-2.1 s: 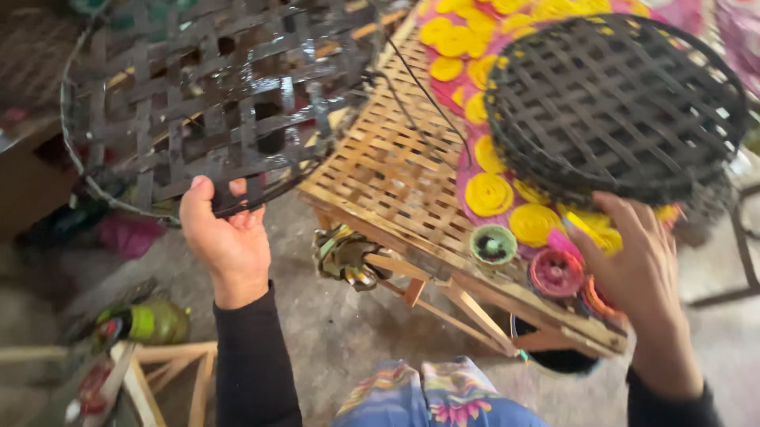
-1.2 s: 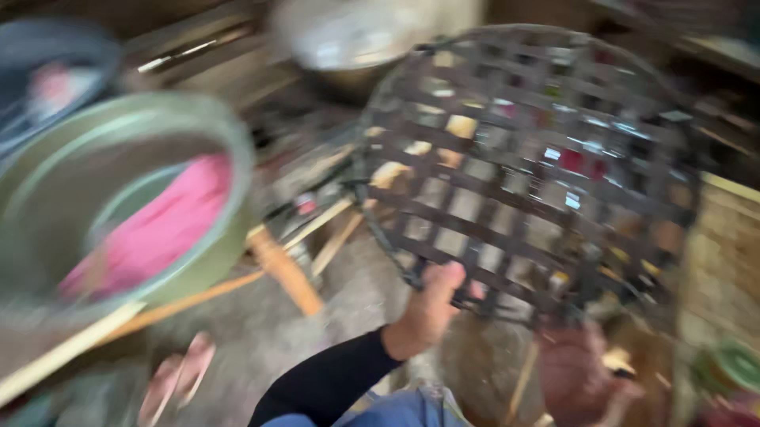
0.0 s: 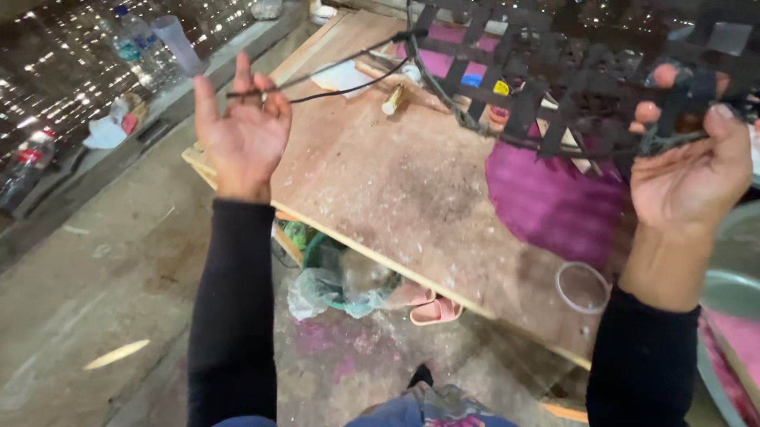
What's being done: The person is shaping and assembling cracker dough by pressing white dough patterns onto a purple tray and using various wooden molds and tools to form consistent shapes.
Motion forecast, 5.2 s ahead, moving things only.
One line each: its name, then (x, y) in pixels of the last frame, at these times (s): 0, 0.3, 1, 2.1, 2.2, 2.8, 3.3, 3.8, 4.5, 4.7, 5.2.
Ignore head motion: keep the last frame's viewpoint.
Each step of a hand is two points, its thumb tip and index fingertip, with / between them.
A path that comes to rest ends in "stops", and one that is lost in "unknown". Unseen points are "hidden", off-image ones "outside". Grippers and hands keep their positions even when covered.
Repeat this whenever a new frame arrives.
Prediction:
round woven tray with cord handles: (588, 65) (493, 140) (447, 195) stops
round purple mat: (457, 50) (457, 50) (457, 50) (465, 19) (453, 5) (475, 120) (461, 196) (451, 187) stops
wooden press plunger with white piston: (398, 69) (398, 69) (398, 69) (404, 23) (373, 18) (260, 93) (323, 122) (357, 147) (378, 151) (415, 169) (431, 158)
wooden press base with brass barrel: (398, 93) (398, 93) (398, 93) (389, 63) (364, 60) (281, 132) (326, 162) (357, 189) (359, 182) (385, 192) (398, 188)
white plastic ring mold: (583, 288) (583, 288) (583, 288) (583, 288) (583, 288) (583, 288) (583, 288) (602, 318) (411, 234) stops
left hand: (193, 82)/(240, 61) (215, 118)/(234, 116) (334, 73)/(323, 57) (395, 83)/(385, 75) (371, 79)/(367, 68) (302, 132)/(286, 115) (352, 170)/(347, 157) (381, 194)/(379, 176) (379, 191)/(372, 164) (400, 203)/(402, 180) (296, 57)/(370, 51)
right hand: (713, 121)/(702, 102) (574, 206)/(566, 186) (544, 132)/(554, 130) (470, 43)/(470, 43) (479, 15)/(480, 12) (488, 185)/(483, 170) (466, 272)/(467, 263) (579, 340)/(590, 330) (456, 232)/(451, 212) (504, 197)/(478, 194) (512, 244)/(487, 260)

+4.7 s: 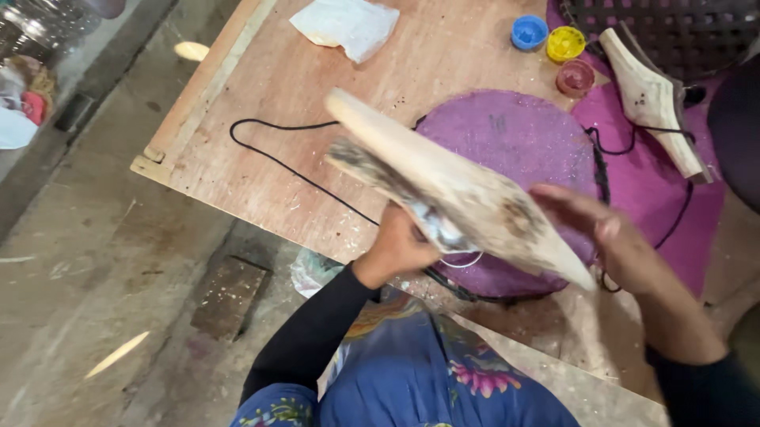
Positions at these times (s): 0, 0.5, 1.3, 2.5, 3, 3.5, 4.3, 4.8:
wooden press plunger with white piston: (475, 199) (499, 187) (517, 222) (488, 208) (487, 212) (525, 162) (393, 147) (399, 143)
wooden press base with brass barrel: (433, 225) (451, 222) (473, 243) (449, 214) (461, 231) (480, 192) (381, 192) (384, 190)
left hand: (457, 241)/(454, 208) (291, 83)/(398, 34) (349, 106)/(389, 137) (367, 105)/(384, 146) (371, 114)/(390, 145) (496, 215)/(502, 173) (423, 192)/(393, 154) (426, 190)/(394, 152)
right hand: (603, 235)/(549, 206) (596, 269)/(546, 260) (613, 275)/(603, 301) (556, 263)/(590, 283) (557, 264)/(587, 294) (636, 235)/(574, 230) (449, 230)/(437, 207) (444, 229)/(438, 206)

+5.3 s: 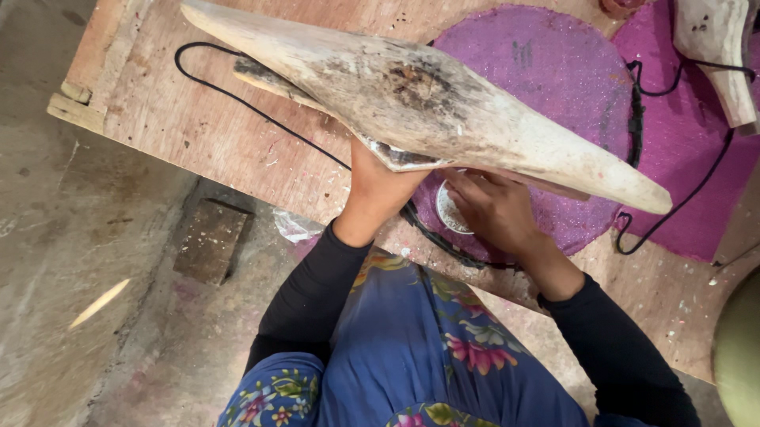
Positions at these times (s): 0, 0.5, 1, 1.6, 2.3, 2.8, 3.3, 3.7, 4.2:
round woven tray with cord handles: (522, 140) (522, 140) (522, 140) (522, 140) (510, 129) (486, 105) stops
round purple mat: (526, 121) (526, 121) (526, 121) (526, 121) (528, 124) (490, 95) stops
wooden press plunger with white piston: (422, 97) (417, 93) (419, 89) (552, 132) outside (642, 146) (545, 116) (487, 136) (490, 139)
wooden press base with brass barrel: (401, 157) (401, 154) (405, 151) (504, 179) (753, 206) (578, 153) (500, 161) (457, 166) (463, 178)
white plastic ring mold: (463, 204) (463, 204) (474, 200) (453, 178) stops
left hand: (447, 158)/(413, 113) (447, 156)/(411, 106) (447, 154)/(412, 107) (533, 198)/(529, 165) (486, 266)/(504, 254) (439, 149)/(411, 92) unknown
right hand: (452, 193)/(443, 167) (469, 198)/(456, 175) (457, 242)/(487, 168) (675, 263)/(648, 188) (707, 289)/(687, 258) (603, 253)/(603, 243) (620, 192)/(574, 216) (560, 179)/(553, 209) (551, 177)/(572, 223)

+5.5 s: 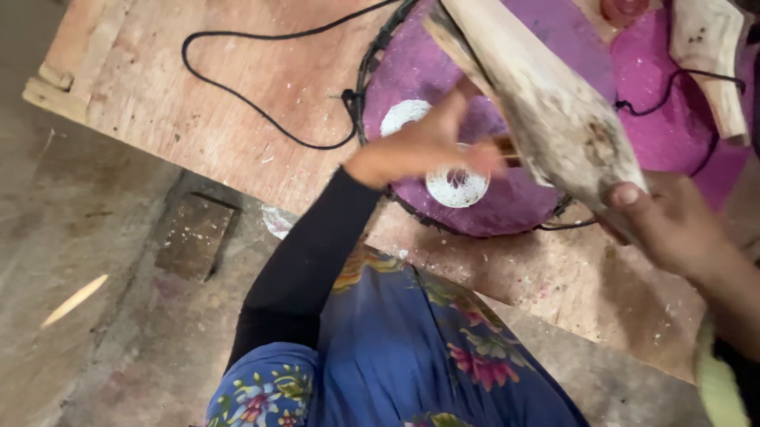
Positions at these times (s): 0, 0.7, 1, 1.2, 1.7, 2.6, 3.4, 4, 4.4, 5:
wooden press plunger with white piston: (564, 119) (425, 121) (414, 121) (416, 121) (417, 118) (424, 118) (421, 118) (418, 114) (418, 117) (397, 119)
wooden press base with brass barrel: (522, 148) (413, 178) (404, 178) (406, 179) (406, 174) (412, 174) (409, 173) (404, 168) (407, 171) (393, 172)
white plastic ring mold: (457, 177) (457, 177) (457, 177) (457, 177) (457, 177) (457, 177) (457, 177) (457, 177) (461, 177) (514, 171)
left hand: (464, 125)/(503, 62) (458, 165)/(444, 126) (446, 165)/(431, 125) (444, 164)/(428, 125) (445, 163)/(430, 123) (454, 162)/(436, 120) (451, 160)/(430, 118) (448, 159)/(426, 115) (450, 158)/(426, 115) (435, 158)/(414, 119)
right hand: (615, 180)/(603, 210) (473, 211)/(483, 193) (471, 195)/(474, 172) (466, 194)/(468, 171) (467, 196)/(464, 184) (477, 197)/(476, 176) (478, 184)/(476, 156) (504, 187)/(477, 181) (467, 212)/(473, 141) (504, 202)/(549, 117)

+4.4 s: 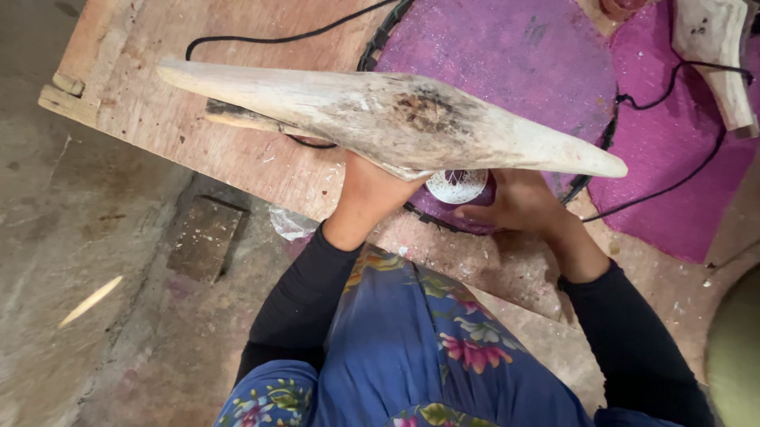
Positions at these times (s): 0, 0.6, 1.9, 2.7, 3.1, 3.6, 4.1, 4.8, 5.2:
round woven tray with cord handles: (488, 103) (488, 103) (575, 134) (539, 124) stops
round purple mat: (494, 93) (494, 93) (582, 129) (554, 121) stops
wooden press plunger with white piston: (411, 119) (391, 120) (337, 71) (581, 265) outside outside outside outside outside
wooden press base with brass barrel: (400, 172) (387, 173) (361, 129) (529, 199) (614, 308) (603, 245) outside outside outside
white plastic ring mold: (458, 179) (515, 174) (529, 165) stops
left hand: (443, 159)/(419, 116) (429, 160)/(408, 121) (411, 101)/(388, 74) (624, 262)/(642, 231) (632, 260)/(662, 246) (627, 277)/(678, 240) outside outside outside
right hand: (463, 213)/(469, 143) (501, 204)/(544, 119) (630, 224)/(625, 215) outside outside outside outside outside outside

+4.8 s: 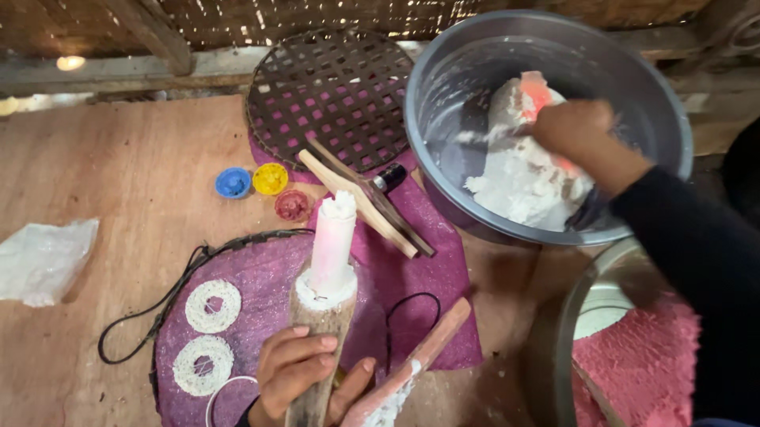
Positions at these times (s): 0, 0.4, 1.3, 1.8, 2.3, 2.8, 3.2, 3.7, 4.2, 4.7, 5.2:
wooden press plunger with white piston: (323, 302) (304, 304) (273, 356) (194, 413) (193, 291) (99, 330) (75, 314) (96, 321) (94, 354) (100, 338) outside
wooden press base with brass barrel: (398, 385) (391, 373) outside outside (249, 341) (183, 388) (146, 358) (177, 379) (176, 412) outside (77, 426)
metal spoon: (517, 133) (590, 43) (534, 113) (515, 130) (467, 315) outside outside outside outside (486, 195) (418, 338)
left hand: (369, 355)/(317, 363) (357, 354)/(310, 367) (331, 394)/(274, 413) outside (261, 314)/(208, 304) (181, 362)/(175, 354) (149, 328)/(115, 321) (160, 329)/(121, 324) (159, 356)/(99, 354) (45, 382)/(0, 361) (154, 409)/(153, 356)
right hand: (526, 132)/(552, 128) (555, 69)/(563, 64) (538, 121)/(545, 120) (527, 129)/(546, 122) (523, 329)/(510, 316) outside/(265, 396) outside outside outside/(339, 411) (501, 210)/(525, 193) outside

